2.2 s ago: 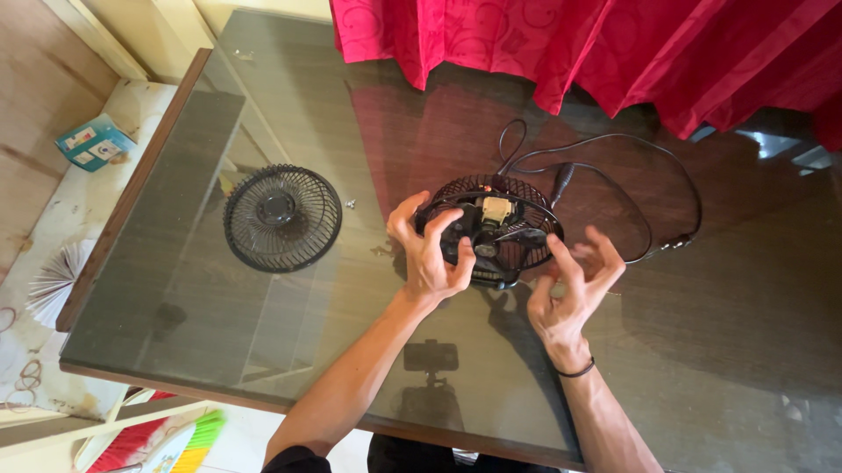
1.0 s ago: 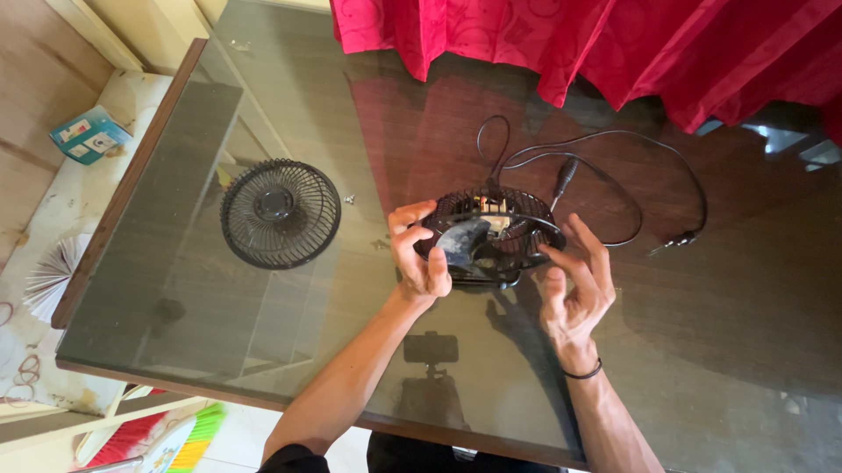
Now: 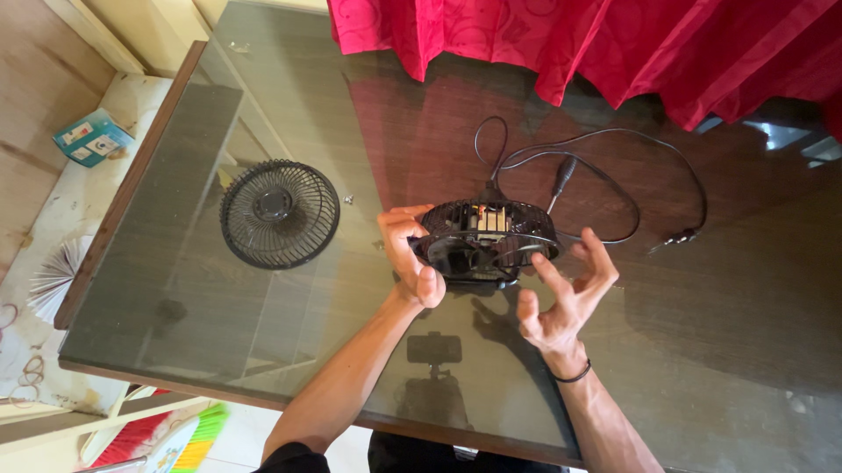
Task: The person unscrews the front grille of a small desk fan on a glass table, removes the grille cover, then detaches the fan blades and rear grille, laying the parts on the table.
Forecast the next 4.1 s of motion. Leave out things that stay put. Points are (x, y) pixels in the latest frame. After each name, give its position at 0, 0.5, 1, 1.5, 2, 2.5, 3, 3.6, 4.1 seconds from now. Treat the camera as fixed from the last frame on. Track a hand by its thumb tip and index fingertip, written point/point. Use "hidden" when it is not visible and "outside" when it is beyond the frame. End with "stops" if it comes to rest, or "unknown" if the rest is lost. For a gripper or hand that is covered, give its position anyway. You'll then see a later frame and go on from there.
left hand: (429, 267)/(424, 231) (407, 271)/(424, 224) (413, 278)/(429, 230) (421, 283)/(433, 236) (421, 281)/(432, 237) (421, 278)/(429, 233) (425, 279)/(432, 236) (434, 239)/(421, 219) (479, 260)/(454, 226)
right hand: (526, 288)/(540, 256) (528, 287)/(530, 260) (528, 283)/(540, 249) (522, 287)/(532, 254) (543, 277)/(555, 252) (544, 278)/(558, 249) (542, 276)/(556, 251) (526, 264)/(538, 238) (533, 257)/(536, 251)

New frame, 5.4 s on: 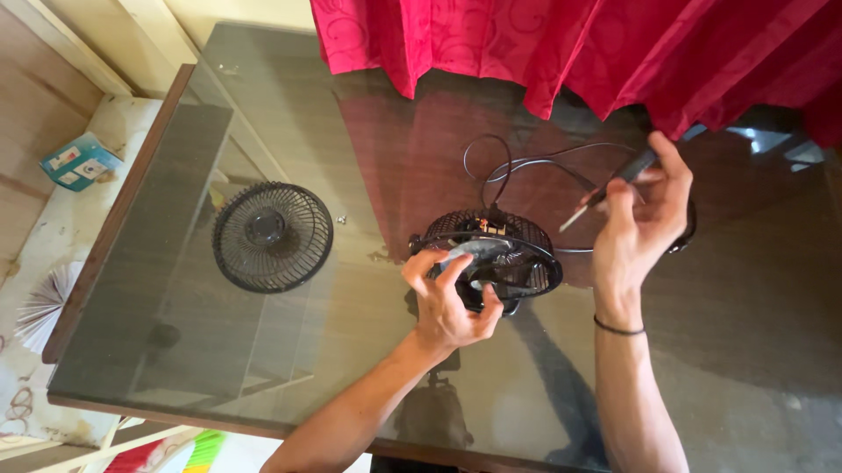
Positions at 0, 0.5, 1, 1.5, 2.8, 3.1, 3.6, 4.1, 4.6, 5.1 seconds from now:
small black desk fan: (489, 256) (485, 257) (480, 255) (478, 267) (491, 275) (490, 270) stops
black-handled screwdriver: (618, 180) (603, 252) (515, 240) (546, 272) (558, 322) (549, 315) (538, 321) (539, 324) (531, 317) (525, 313)
left hand: (486, 288)/(465, 258) (475, 282)/(429, 254) (474, 288)/(425, 261) (482, 293)/(435, 285) (484, 297)/(471, 270) (481, 292)/(470, 266) (475, 290)/(470, 272) stops
right hand: (616, 189)/(650, 155) (604, 276)/(655, 263) (530, 247)/(542, 230) (563, 276)/(584, 255) (544, 322)/(575, 333) (539, 315)/(565, 326) (526, 319)/(553, 324) (520, 319)/(544, 331) (512, 317)/(537, 327) (514, 313)/(539, 324)

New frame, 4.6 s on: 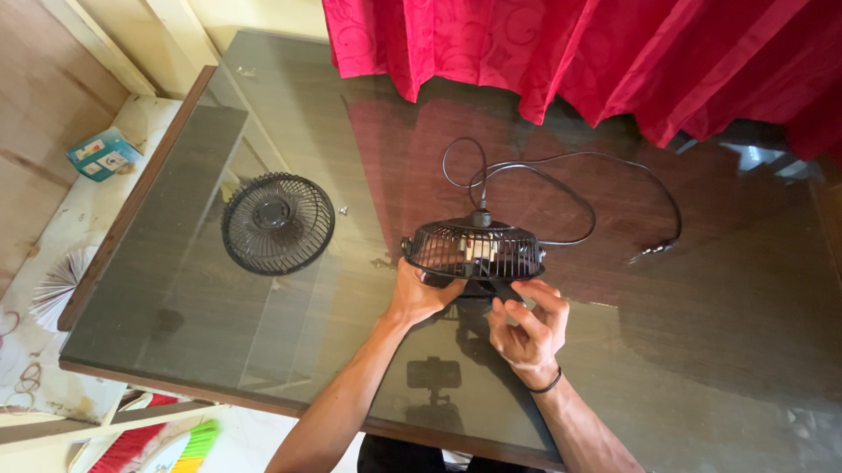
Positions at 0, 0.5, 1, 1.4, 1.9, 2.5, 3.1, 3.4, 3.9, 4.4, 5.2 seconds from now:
black-handled screwdriver: (508, 292) (503, 288) (495, 289) (496, 285) (495, 280) (500, 283) (495, 287) (495, 285) (499, 286) (490, 290) (498, 282)
right hand: (495, 298)/(516, 304) (497, 295)/(517, 301) (485, 301)/(500, 299) (495, 295)/(510, 293) (501, 286)/(509, 287) (499, 291)/(508, 290) (492, 295)/(501, 297) (499, 290)/(503, 292) (497, 292)/(505, 296) (475, 304)/(490, 307) (491, 288)/(511, 294)

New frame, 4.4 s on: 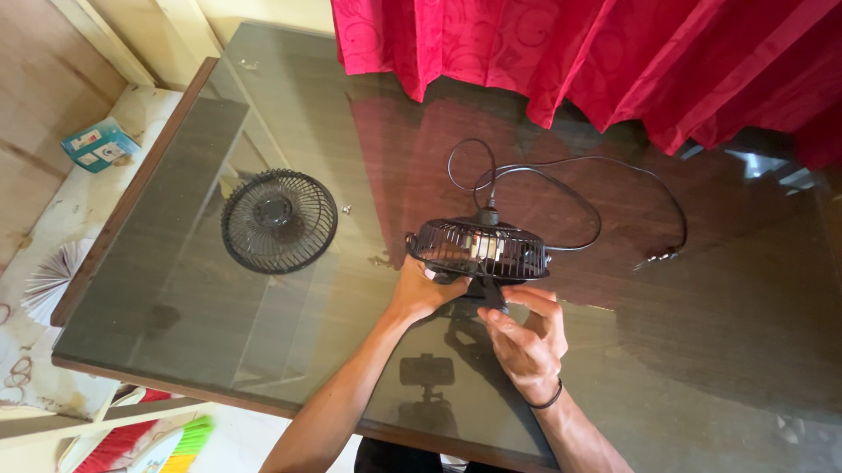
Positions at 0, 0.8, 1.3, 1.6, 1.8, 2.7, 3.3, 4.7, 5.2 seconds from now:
right hand: (479, 308)/(496, 312) (496, 293)/(516, 299) (501, 291)/(526, 293) (502, 291)/(519, 289) (490, 302)/(514, 299) (487, 306)/(510, 307) (504, 294)/(526, 292) (503, 295)/(523, 300) (504, 297)/(521, 293)

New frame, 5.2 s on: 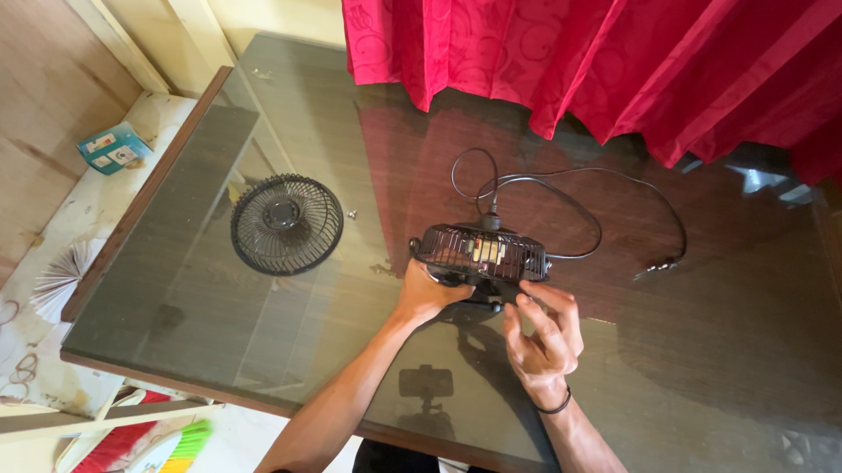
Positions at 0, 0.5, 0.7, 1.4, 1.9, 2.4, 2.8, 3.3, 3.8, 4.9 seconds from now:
right hand: (508, 300)/(524, 295) (509, 297)/(521, 294) (495, 304)/(513, 305) (511, 298)/(530, 302) (513, 299)/(531, 299) (504, 303)/(524, 300) (512, 297)/(533, 297) (507, 298)/(526, 298) (511, 297)/(530, 297) (528, 308)/(550, 308)

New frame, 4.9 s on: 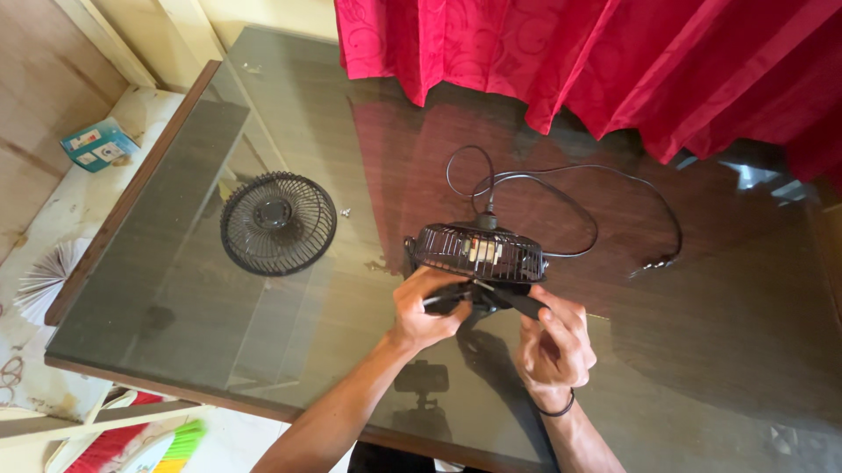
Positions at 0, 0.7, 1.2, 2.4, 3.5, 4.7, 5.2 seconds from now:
right hand: (525, 308)/(547, 307) (536, 310)/(557, 298) (532, 312)/(558, 301) (533, 301)/(558, 289) (534, 302)/(560, 295) (538, 300)/(563, 285) (530, 295)/(555, 284)

